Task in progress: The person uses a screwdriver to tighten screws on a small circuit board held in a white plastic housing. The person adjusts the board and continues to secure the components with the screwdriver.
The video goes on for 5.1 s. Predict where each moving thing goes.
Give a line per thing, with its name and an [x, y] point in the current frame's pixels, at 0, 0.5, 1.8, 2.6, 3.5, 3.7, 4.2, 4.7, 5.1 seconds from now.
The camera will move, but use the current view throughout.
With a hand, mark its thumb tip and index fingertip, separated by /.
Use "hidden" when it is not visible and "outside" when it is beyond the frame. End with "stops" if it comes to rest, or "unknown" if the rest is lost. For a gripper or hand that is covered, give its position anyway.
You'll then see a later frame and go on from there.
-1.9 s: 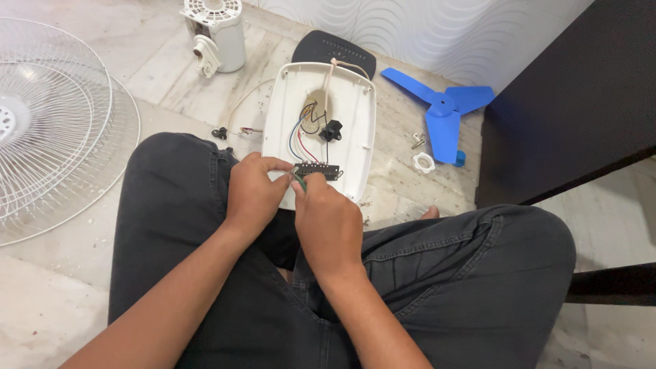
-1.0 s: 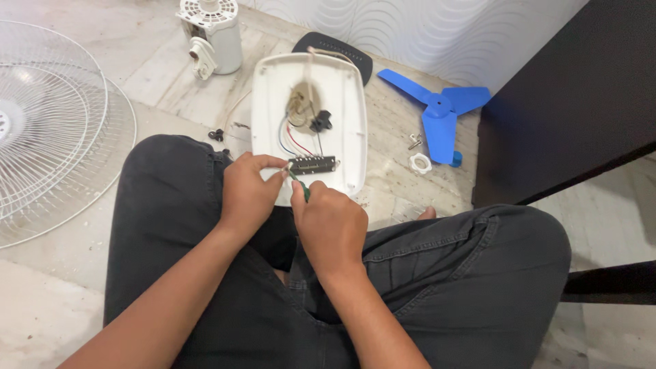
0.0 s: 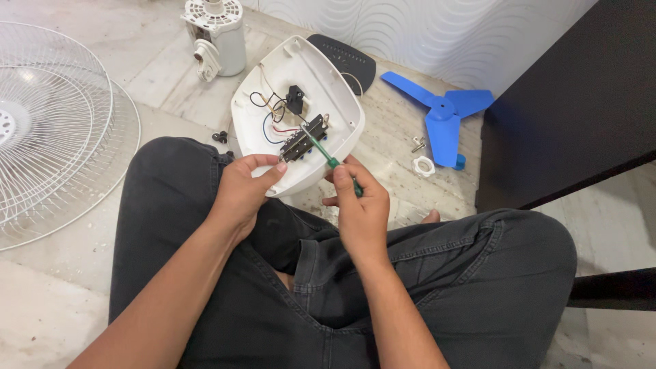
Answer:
white plastic fan base housing with switch board: [296, 115] [289, 117] [307, 114] [327, 134] [326, 134] [326, 133] [327, 136] stops
green-handled screwdriver: [332, 162] [318, 167] [328, 175] [324, 190] [321, 195] [320, 195] [317, 195] [306, 188] [305, 184]
left hand: [284, 168]/[282, 163] [283, 168]/[277, 165] [273, 165]/[281, 154] [283, 179]/[296, 168] [290, 179]/[293, 169] [288, 181]/[293, 169] [287, 181]/[295, 169] [285, 183]/[295, 171] [282, 181]/[297, 170]
right hand: [340, 170]/[329, 164] [326, 175]/[319, 163] [329, 178]/[332, 189] [324, 197]/[325, 182] [320, 201]/[322, 188] [318, 203]/[322, 189] [314, 200]/[316, 187] [302, 204]/[311, 207] [308, 208]/[310, 202]

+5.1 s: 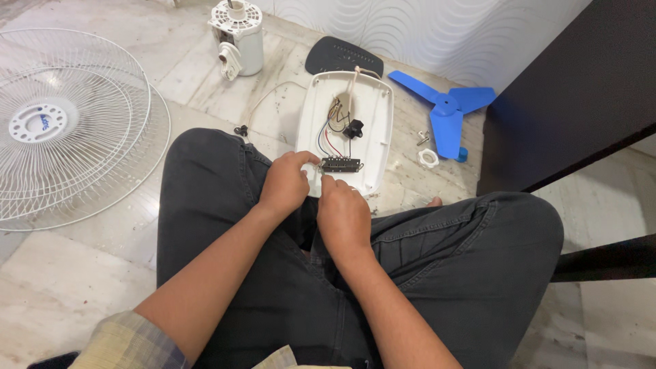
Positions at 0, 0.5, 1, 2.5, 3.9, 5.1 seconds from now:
white plastic fan base housing with switch board: [344, 134] [344, 134] [343, 137] [323, 116] [330, 126] [333, 127]
green-handled screwdriver: [324, 173] [325, 176] [337, 183] [375, 183] [380, 149] [376, 149]
left hand: [302, 172]/[315, 161] [302, 172]/[316, 161] [299, 175]/[316, 163] [297, 165]/[304, 148] [297, 162]/[306, 152] [296, 165]/[308, 154]
right hand: [326, 194]/[328, 189] [324, 189]/[329, 182] [333, 179]/[334, 180] [369, 190]/[367, 191] [361, 159]/[365, 159] [360, 163]/[364, 157]

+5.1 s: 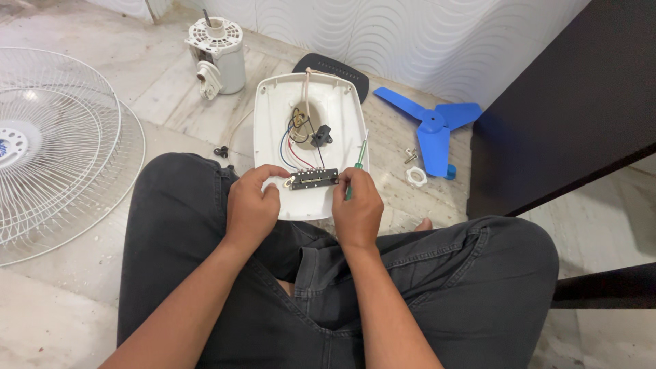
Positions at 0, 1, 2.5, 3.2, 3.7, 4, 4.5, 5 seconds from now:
green-handled screwdriver: [358, 167] [353, 166] [362, 177] [362, 174] [382, 172] [379, 189] [366, 187] [362, 190]
left hand: [271, 186]/[285, 174] [270, 185]/[282, 170] [272, 186]/[285, 164] stops
right hand: [342, 182]/[345, 177] [339, 183]/[341, 177] [342, 182]/[355, 172] [342, 185]/[350, 173] [370, 167]/[370, 156] [368, 181]/[366, 177] [360, 187]/[359, 179] [358, 190]/[360, 182]

